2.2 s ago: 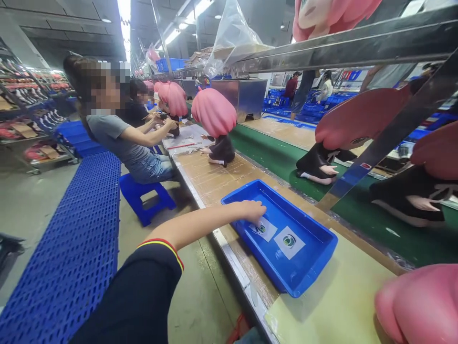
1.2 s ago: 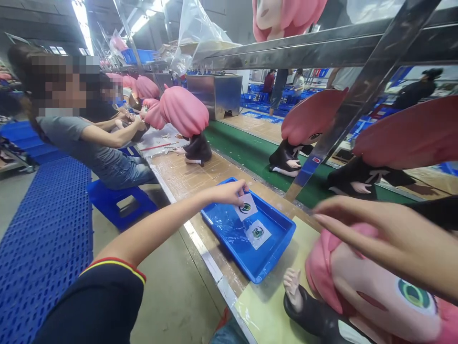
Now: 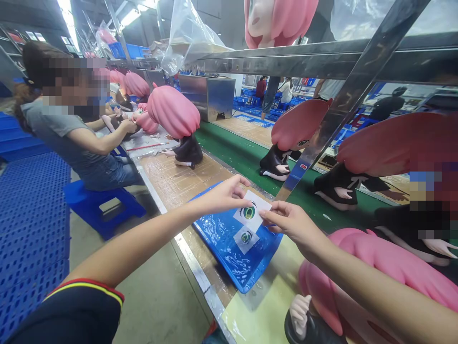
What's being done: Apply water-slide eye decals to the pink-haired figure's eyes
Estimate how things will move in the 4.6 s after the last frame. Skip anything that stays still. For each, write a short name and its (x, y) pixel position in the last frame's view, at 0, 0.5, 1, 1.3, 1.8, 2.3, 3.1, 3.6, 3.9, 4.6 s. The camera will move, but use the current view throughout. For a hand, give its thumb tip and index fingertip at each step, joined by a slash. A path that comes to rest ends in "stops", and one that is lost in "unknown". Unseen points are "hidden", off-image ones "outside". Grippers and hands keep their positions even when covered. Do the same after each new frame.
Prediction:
green eye water-slide decal: (250, 211) (253, 211) (275, 212) (366, 244) outside outside outside outside outside outside
pink-haired figure in black dress: (354, 306) (354, 306) (354, 306) (376, 333) outside outside outside outside outside outside
left hand: (255, 205)/(249, 188) (258, 201)/(254, 187) (263, 204)/(257, 204) outside/(329, 330) outside outside outside outside outside outside
right hand: (257, 210)/(261, 214) (262, 209)/(263, 214) (289, 210)/(290, 223) (403, 257)/(380, 264) outside outside outside outside outside outside

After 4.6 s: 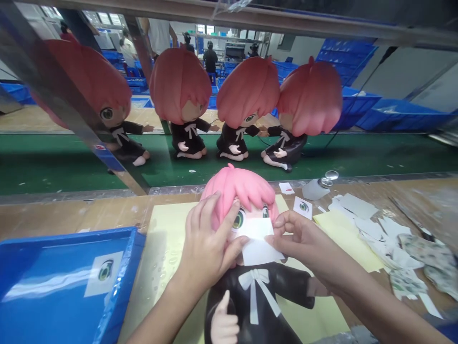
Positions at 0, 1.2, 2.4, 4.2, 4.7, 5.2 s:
green eye water-slide decal: (238, 220) (228, 234) (214, 241) hidden (238, 232) (230, 235)
pink-haired figure in black dress: (252, 263) (249, 267) (225, 268) hidden (249, 252) (248, 262)
left hand: (240, 233)/(236, 204) (202, 268)/(206, 250) (208, 278)/(206, 245) unknown
right hand: (262, 237)/(274, 231) (292, 239)/(286, 234) (244, 246)/(227, 233) unknown

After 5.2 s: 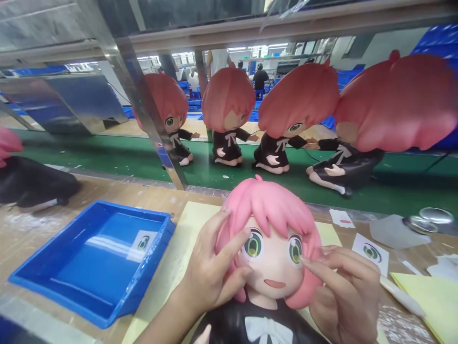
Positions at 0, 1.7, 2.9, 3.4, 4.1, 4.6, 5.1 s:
green eye water-slide decal: (253, 246) (234, 248) (234, 245) (236, 247) (236, 245) (238, 246) (239, 248)
pink-haired figure in black dress: (268, 287) (245, 277) (251, 276) (249, 274) (249, 281) stops
left hand: (247, 266)/(248, 231) (236, 279)/(231, 237) (241, 279)/(237, 244) (244, 275)/(236, 234) (225, 229)/(216, 208) (232, 227)/(217, 210) (236, 237)/(218, 209)
right hand: (322, 276)/(306, 262) (262, 266)/(254, 249) (266, 265)/(262, 247) (262, 265)/(261, 249) (297, 253)/(310, 225) stops

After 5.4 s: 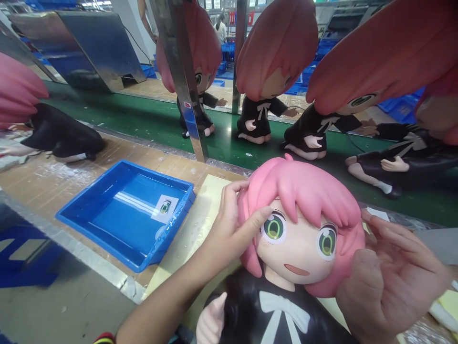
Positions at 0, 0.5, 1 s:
right hand: (359, 248)/(372, 221) (363, 247)/(376, 224) (328, 259)/(340, 247)

